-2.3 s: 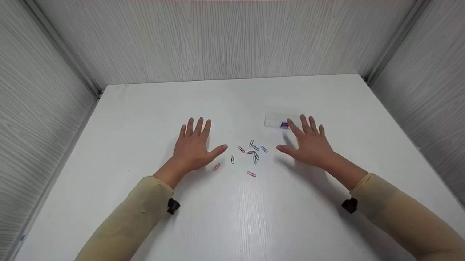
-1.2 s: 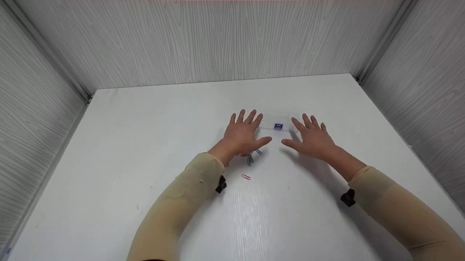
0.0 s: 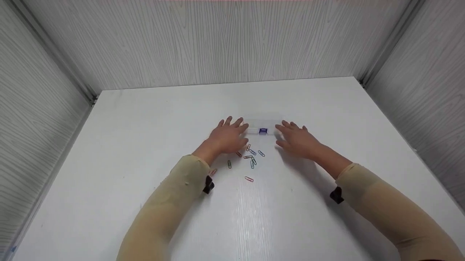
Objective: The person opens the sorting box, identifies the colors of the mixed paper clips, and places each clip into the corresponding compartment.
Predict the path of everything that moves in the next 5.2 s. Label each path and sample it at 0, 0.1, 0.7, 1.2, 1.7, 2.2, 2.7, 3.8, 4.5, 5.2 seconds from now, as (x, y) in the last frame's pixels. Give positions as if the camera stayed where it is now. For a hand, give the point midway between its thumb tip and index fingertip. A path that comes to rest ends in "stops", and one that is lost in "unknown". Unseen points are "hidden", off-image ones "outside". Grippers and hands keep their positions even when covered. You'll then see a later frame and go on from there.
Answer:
clear plastic sorting box with blue latch: (262, 127) (259, 128) (246, 130) stops
left hand: (245, 129) (242, 129) (227, 133) (224, 133) (226, 133) (235, 125) (237, 129) (236, 131) (233, 131) (227, 122)
right hand: (274, 130) (271, 130) (259, 131) (256, 131) (256, 130) (255, 125) stops

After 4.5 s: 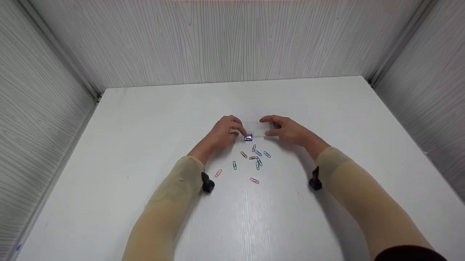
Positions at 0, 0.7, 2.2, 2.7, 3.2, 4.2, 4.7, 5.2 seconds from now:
left hand: (239, 131) (233, 122) (225, 106) (226, 106) (227, 109) (229, 112) (223, 116) (215, 136)

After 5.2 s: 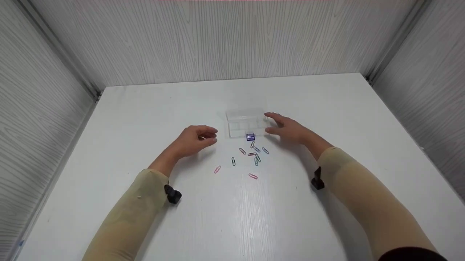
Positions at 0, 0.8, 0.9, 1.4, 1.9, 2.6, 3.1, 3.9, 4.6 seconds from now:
pink paper clip: (217, 170) (217, 170) (217, 170) (217, 170) (217, 168) (223, 134) (229, 116) (233, 118) (235, 124)
left hand: (214, 133) (216, 162) (216, 163) (216, 165) (214, 164) (219, 130) (224, 113) stops

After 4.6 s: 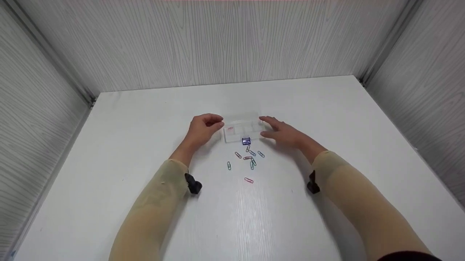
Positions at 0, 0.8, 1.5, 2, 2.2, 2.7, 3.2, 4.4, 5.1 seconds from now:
pink paper clip: (248, 180) (248, 180) (248, 180) (248, 180) (248, 180) (250, 181) (250, 181) (252, 176) (238, 132)
left hand: (220, 118) (233, 143) (245, 168) (247, 169) (249, 174) (248, 176) (247, 178) (248, 172) (234, 128)

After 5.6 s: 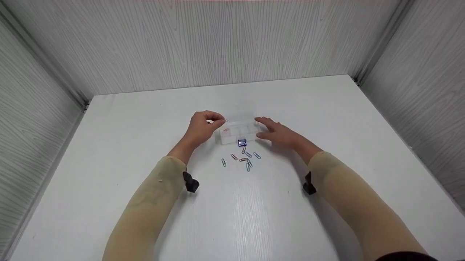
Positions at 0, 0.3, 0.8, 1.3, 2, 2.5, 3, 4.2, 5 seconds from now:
pink paper clip: (227, 120) (226, 120) (226, 125) (223, 131) stops
left hand: (222, 117) (221, 118) (221, 121) (220, 119) (214, 124) (216, 139) (219, 151) (221, 157) (220, 159)

